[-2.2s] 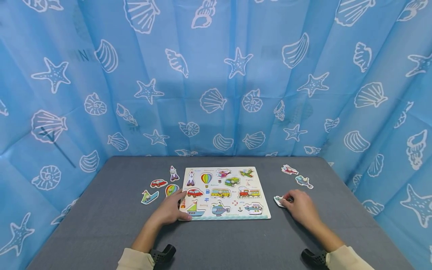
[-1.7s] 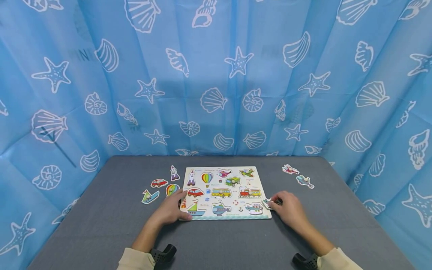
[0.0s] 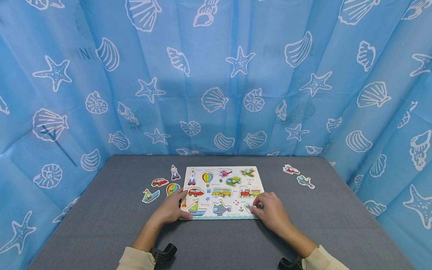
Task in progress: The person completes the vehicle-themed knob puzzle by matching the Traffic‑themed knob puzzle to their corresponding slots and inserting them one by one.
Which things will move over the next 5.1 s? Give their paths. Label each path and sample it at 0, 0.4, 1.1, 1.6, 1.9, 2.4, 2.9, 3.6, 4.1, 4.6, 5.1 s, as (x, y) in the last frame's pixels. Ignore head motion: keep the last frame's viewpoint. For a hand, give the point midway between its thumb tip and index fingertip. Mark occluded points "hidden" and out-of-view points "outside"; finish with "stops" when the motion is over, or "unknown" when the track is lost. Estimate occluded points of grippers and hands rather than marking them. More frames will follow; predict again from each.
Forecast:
blue submarine puzzle piece: (305, 181) (305, 181) (305, 181) (304, 181) (304, 181) (303, 180) (301, 181) (287, 181) (274, 182) (262, 185) (249, 191)
right hand: (257, 208) (260, 202) (276, 182) (292, 175) (302, 176) (310, 181) (309, 181) (294, 180) (282, 180) (268, 183) (255, 189)

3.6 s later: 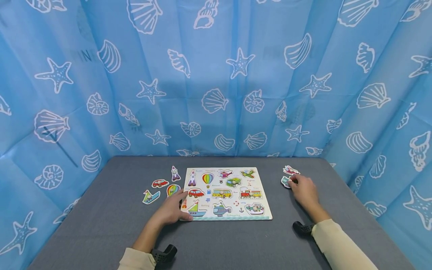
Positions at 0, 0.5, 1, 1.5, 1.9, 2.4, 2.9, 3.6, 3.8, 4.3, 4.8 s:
blue submarine puzzle piece: (287, 182) (275, 182) (262, 186) (249, 192) (239, 198) (229, 202) (223, 206) (219, 210) stops
right hand: (294, 181) (282, 181) (268, 184) (255, 190) (246, 195) (237, 200) (229, 204) (225, 207) (224, 208) (223, 207) (240, 187)

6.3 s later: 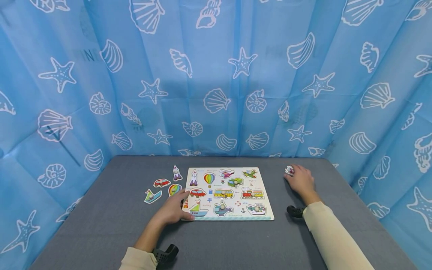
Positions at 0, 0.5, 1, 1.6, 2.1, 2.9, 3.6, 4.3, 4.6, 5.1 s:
pink helicopter puzzle piece: (290, 170) (291, 172) (285, 173) (273, 170) (257, 166) (234, 167) (226, 172) stops
right hand: (293, 170) (295, 173) (291, 174) (280, 171) (263, 167) (239, 169) (230, 173) stops

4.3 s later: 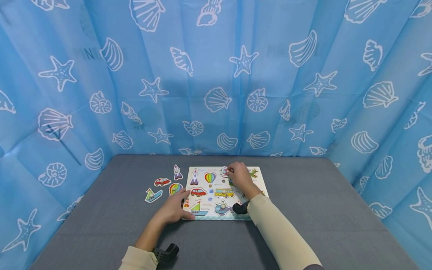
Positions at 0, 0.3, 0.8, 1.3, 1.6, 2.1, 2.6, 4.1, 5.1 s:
right hand: (231, 172) (231, 172) (230, 172) (231, 170) (237, 170) (254, 176) (266, 184) (268, 189) (269, 189)

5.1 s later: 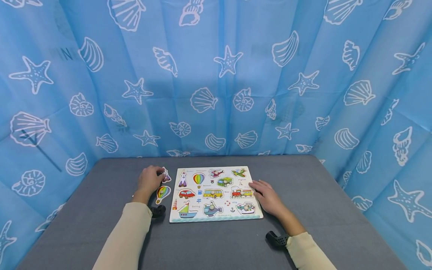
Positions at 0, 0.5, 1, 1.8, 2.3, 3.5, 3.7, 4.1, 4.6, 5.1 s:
white and purple rocket puzzle piece: (165, 175) (167, 175) (175, 172) (182, 176) stops
left hand: (168, 173) (169, 173) (179, 171) (187, 175) (187, 177) (179, 178) (176, 179) (170, 185) (167, 190) (168, 192)

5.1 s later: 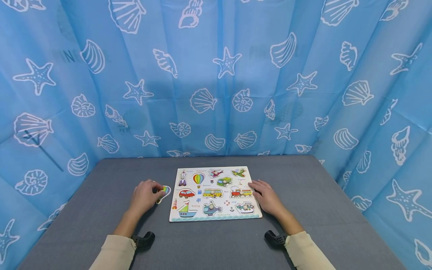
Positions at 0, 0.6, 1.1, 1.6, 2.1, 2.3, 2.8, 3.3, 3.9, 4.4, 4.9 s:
rainbow hot-air balloon puzzle piece: (164, 192) (164, 192) (164, 192) (169, 186) (179, 179) (184, 177) (193, 175) (198, 176) stops
left hand: (168, 192) (167, 192) (167, 191) (171, 186) (182, 181) (188, 179) (197, 177) (201, 177) stops

